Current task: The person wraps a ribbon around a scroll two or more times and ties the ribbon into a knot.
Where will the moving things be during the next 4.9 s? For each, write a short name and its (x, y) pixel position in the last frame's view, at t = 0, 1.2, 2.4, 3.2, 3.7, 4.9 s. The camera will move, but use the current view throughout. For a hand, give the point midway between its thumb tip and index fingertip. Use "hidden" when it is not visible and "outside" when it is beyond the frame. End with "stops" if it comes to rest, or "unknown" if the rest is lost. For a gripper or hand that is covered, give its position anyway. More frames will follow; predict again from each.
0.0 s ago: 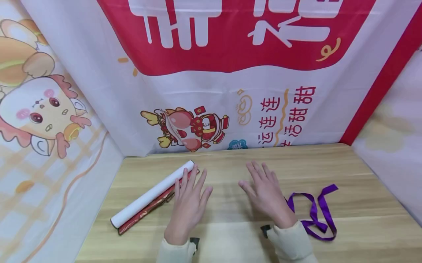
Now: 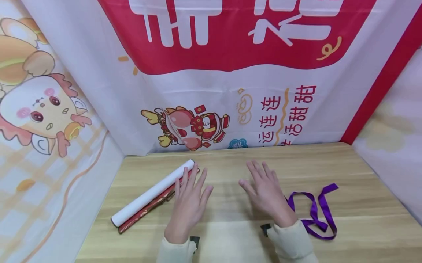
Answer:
purple satin ribbon: (316, 215) (290, 215) (273, 213) (260, 204) (241, 171) (254, 208)

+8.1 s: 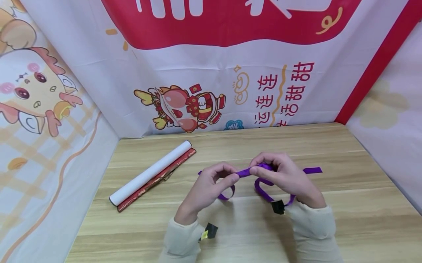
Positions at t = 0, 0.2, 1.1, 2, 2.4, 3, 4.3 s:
purple satin ribbon: (247, 172) (246, 174) (257, 159) (250, 170) (250, 173) (250, 170) (294, 145)
left hand: (235, 175) (229, 178) (211, 184) (208, 170) (206, 170) (186, 178) (192, 177)
right hand: (248, 171) (248, 171) (267, 153) (258, 167) (259, 173) (262, 169) (353, 129)

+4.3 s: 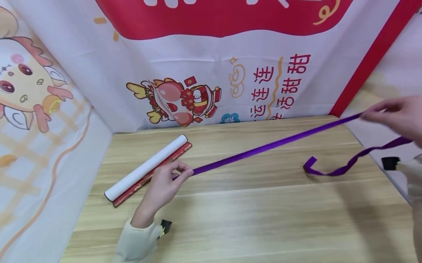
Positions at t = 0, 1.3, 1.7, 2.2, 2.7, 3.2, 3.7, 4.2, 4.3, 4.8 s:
purple satin ribbon: (290, 140) (250, 191) stops
left hand: (188, 172) (156, 200) (153, 200) (135, 166) (141, 171) (143, 171) (142, 176) stops
right hand: (348, 123) (295, 183) (303, 182) stops

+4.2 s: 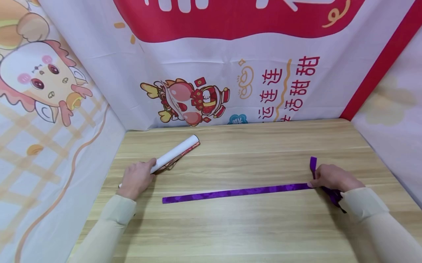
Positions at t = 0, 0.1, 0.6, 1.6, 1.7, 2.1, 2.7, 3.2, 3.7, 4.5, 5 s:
white rolled scroll with red edge: (160, 163) (160, 163) (160, 163) (169, 167) (171, 169) (196, 180) (233, 187) (250, 190) stops
left hand: (151, 171) (152, 171) (152, 172) (161, 178) (165, 179) (189, 187) (231, 194) (250, 202) (251, 199) (212, 193) (198, 193)

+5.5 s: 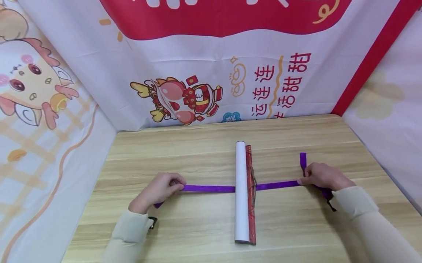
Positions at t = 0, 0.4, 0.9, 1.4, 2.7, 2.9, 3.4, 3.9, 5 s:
purple satin ribbon: (258, 187) (231, 186) (225, 186) (226, 188) (245, 167) (254, 172) (271, 169) (277, 165) (279, 165)
left hand: (182, 185) (163, 181) (148, 182) (126, 199) (269, 120) (291, 121) (287, 138) (283, 147) (274, 177)
right hand: (299, 182) (281, 184) (272, 186) (289, 186) (293, 188) (293, 188) (293, 187) (293, 187) (276, 176)

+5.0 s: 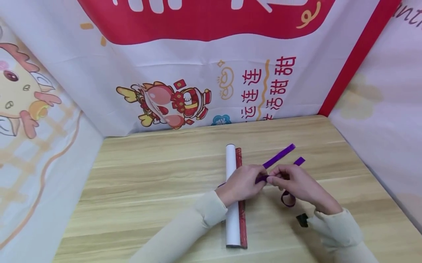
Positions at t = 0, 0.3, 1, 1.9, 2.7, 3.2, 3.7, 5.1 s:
purple satin ribbon: (268, 167) (266, 173) (262, 176) (238, 178) (228, 177) (226, 178) stops
left hand: (263, 179) (256, 177) (253, 181) (210, 135) (143, 125) (144, 159) (187, 165) (215, 179)
right hand: (265, 178) (269, 167) (270, 164) (270, 164) (270, 164) (270, 164) (269, 164) (274, 153)

